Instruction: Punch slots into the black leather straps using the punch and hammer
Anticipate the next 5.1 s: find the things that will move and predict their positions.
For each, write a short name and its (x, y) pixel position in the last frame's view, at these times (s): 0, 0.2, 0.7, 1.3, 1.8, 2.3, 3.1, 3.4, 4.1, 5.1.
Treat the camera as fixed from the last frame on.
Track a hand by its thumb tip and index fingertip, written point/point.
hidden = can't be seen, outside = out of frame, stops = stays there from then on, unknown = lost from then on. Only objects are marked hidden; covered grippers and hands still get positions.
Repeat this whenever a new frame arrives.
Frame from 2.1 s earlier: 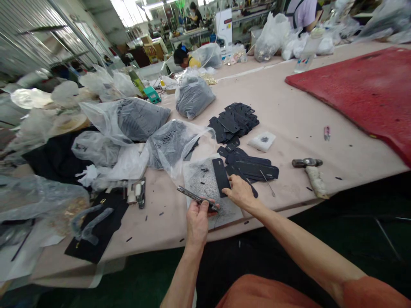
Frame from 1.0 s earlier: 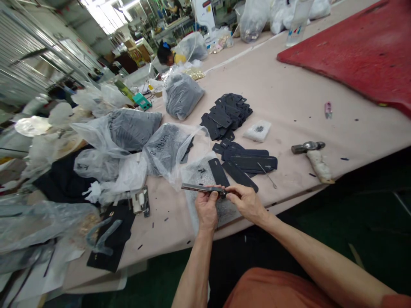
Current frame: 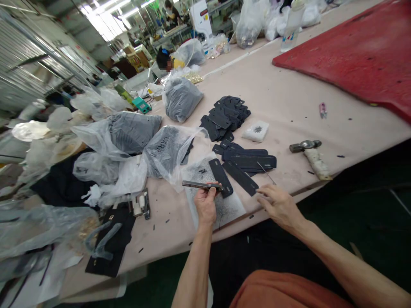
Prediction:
metal slot punch: (202, 185) (206, 184) (214, 186) (211, 187) (216, 188) (218, 187) (221, 184) (217, 184) (216, 186) (221, 185)
left hand: (215, 187)/(212, 184) (219, 186)/(218, 183) (224, 189)/(224, 184) (221, 188)/(222, 184) (223, 189)/(225, 185) stops
right hand: (260, 198)/(257, 194) (238, 194)/(234, 188) (234, 193)/(231, 187) (233, 193)/(231, 188) (234, 192)/(232, 188) (234, 192)/(232, 188) (234, 192)/(232, 188) (234, 192)/(232, 188) (234, 192)/(232, 188) (249, 184)/(246, 179)

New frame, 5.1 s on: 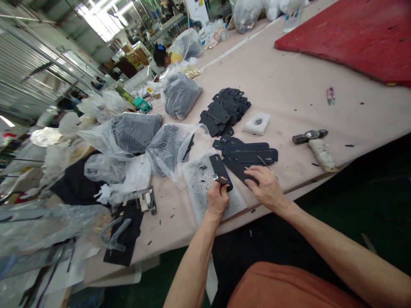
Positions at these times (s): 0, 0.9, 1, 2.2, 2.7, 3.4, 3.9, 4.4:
metal slot punch: (221, 181) (226, 179) (226, 179) (224, 181) (220, 180) (199, 180) (204, 187) (205, 186)
hammer with wrapped handle: (316, 146) (299, 145) (297, 145) hidden (302, 141) (308, 148) stops
left hand: (224, 185)/(227, 181) (225, 187)/(227, 184) (225, 187)/(227, 184) (224, 187)/(226, 186) (223, 185)/(226, 183) (209, 180)/(213, 180) (212, 189)/(216, 186) (212, 189)/(215, 188)

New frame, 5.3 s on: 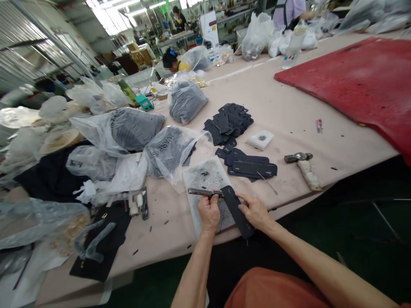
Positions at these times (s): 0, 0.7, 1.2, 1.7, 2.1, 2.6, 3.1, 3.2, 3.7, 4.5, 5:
metal slot punch: (205, 192) (217, 187) (226, 186) (230, 184) (230, 183) (231, 183) (228, 186) (229, 184) (224, 184) (208, 189) (212, 187)
hammer with wrapped handle: (304, 166) (304, 166) (304, 166) (302, 165) (286, 137) (265, 140) (244, 178) (258, 172) (301, 158) (304, 164) (304, 164)
black leather strap: (238, 211) (239, 212) (240, 214) (240, 214) (240, 214) (240, 214) (240, 214) (240, 214) (240, 214) (232, 200) (223, 181)
left hand: (216, 194)/(218, 192) (226, 190)/(228, 188) (229, 190)/(232, 187) (229, 191)/(232, 188) (229, 191)/(231, 190) (229, 191)/(231, 191) (228, 191)/(231, 191) (228, 190)/(231, 190) (228, 188)/(228, 185) (218, 192)/(219, 191) (221, 192)/(223, 191)
right hand: (241, 205)/(235, 195) (243, 206)/(233, 189) (249, 196)/(244, 187) (301, 177)/(303, 175) (285, 169)/(287, 139) (266, 180)/(257, 143) (273, 195)/(254, 171) (278, 191)/(262, 169) (291, 166)/(290, 160) (233, 187)/(234, 188) (237, 188)/(233, 184)

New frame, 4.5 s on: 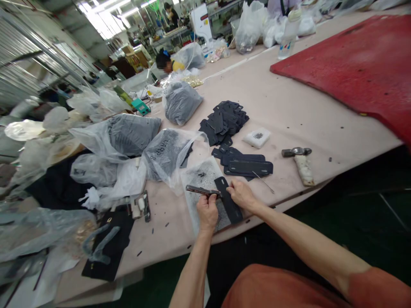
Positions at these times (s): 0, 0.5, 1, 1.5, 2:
metal slot punch: (203, 191) (208, 188) (209, 185) (211, 191) (215, 193)
black leather strap: (228, 200) (218, 182) (220, 180) stops
left hand: (213, 194)/(215, 192) (216, 194)/(219, 192) (217, 193)/(220, 192) (220, 193)/(222, 190) (222, 193)/(224, 191)
right hand: (229, 187)/(230, 188) (233, 188)/(229, 184) (231, 193)/(231, 194) (232, 197)/(229, 194) (232, 198)/(229, 194)

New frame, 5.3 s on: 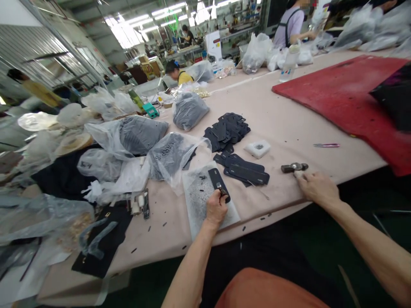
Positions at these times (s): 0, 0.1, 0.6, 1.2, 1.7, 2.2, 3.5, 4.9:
metal slot punch: (220, 190) (220, 190) (209, 189) stops
black leather strap: (218, 183) (218, 183) (219, 184) (224, 162) hidden hidden hidden hidden
black leather strap: hidden hidden hidden hidden hidden hidden (241, 175) (224, 202)
left hand: (223, 196)/(225, 195) (223, 196)/(225, 194) (217, 193)/(220, 191) stops

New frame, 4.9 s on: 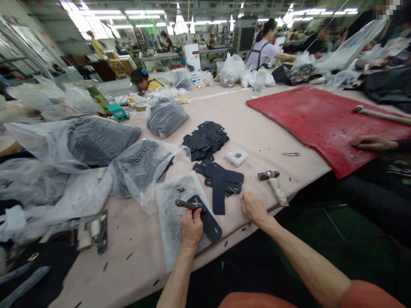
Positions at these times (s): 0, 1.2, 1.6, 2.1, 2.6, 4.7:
metal slot punch: (190, 205) (198, 210) (194, 209) (191, 200) (190, 199) (202, 195)
black leather strap: (205, 219) (209, 224) (210, 224) (212, 225) (213, 225) (212, 228)
thin metal needle tool: (239, 196) (255, 169) stops
right hand: (245, 198)/(245, 200) (214, 217)/(211, 209) (212, 213)/(205, 205) (212, 212)/(207, 201) (212, 212)/(207, 200) (271, 193)/(271, 190)

